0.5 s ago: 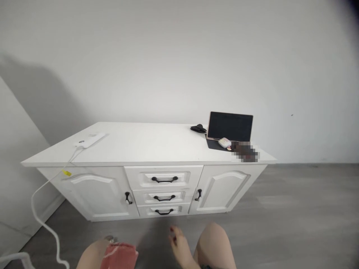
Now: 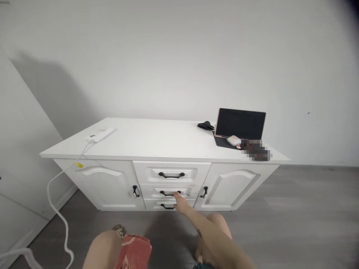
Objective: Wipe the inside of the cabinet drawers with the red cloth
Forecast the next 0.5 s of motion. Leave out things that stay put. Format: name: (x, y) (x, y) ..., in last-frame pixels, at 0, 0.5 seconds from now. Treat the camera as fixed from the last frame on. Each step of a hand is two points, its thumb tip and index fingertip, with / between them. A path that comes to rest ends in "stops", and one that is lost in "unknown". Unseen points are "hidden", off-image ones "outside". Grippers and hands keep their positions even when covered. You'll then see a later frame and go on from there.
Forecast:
white drawer with black handle: (170, 192) (171, 205)
right hand: (176, 205)/(173, 194) (172, 212)/(173, 214)

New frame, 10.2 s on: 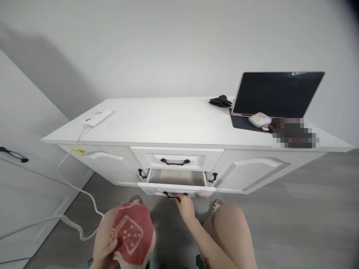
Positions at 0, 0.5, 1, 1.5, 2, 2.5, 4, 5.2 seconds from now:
red patterned cloth: (134, 234) (135, 231) (140, 235) (158, 263) outside outside (189, 230) hidden
white drawer with black handle: (176, 159) (176, 159) (176, 159) (176, 159) (176, 159) (176, 159) (176, 159) (173, 178)
white drawer with black handle: (176, 192) (175, 179) (174, 176) (174, 177) (174, 177) (174, 177) (174, 177) hidden
left hand: (121, 237)/(126, 223) (118, 234)/(130, 220) (128, 230)/(133, 221) outside/(157, 247) outside outside/(129, 259) (182, 219)/(172, 193) (169, 182)/(167, 183)
right hand: (177, 199)/(175, 199) (177, 184)/(176, 184) (174, 183)/(176, 178) (163, 264)/(158, 249) outside/(150, 251) outside (200, 224)/(191, 210) unknown

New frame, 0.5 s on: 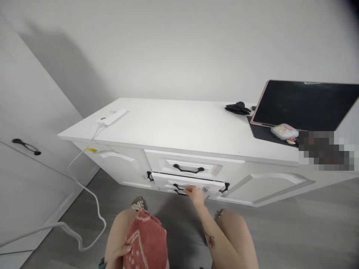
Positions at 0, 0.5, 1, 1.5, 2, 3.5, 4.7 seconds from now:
red patterned cloth: (146, 241) (152, 246) outside outside outside (215, 253) hidden
white drawer with black handle: (190, 166) (190, 166) (190, 166) (190, 166) (190, 166) (190, 166) (186, 185)
left hand: (129, 242)/(140, 227) (140, 240)/(144, 229) outside/(174, 265) outside outside (209, 240)/(191, 205) (184, 190)/(182, 191)
right hand: (186, 190)/(185, 191) (184, 189)/(185, 184) outside/(174, 267) outside outside (230, 249)/(213, 228) unknown

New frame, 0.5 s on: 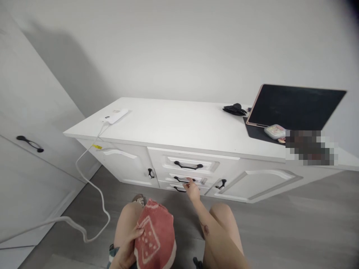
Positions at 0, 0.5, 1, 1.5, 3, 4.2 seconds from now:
red patterned cloth: (155, 235) (179, 264) outside outside (213, 235) hidden
white drawer with black handle: (189, 163) (189, 163) (189, 163) (189, 163) (189, 163) (187, 181)
left hand: (144, 229)/(148, 220) outside/(176, 248) outside outside/(153, 256) (207, 223)/(192, 196) (185, 184)/(183, 185)
right hand: (184, 185)/(185, 181) (186, 265)/(177, 250) outside/(180, 251) outside (226, 230)/(211, 215) unknown

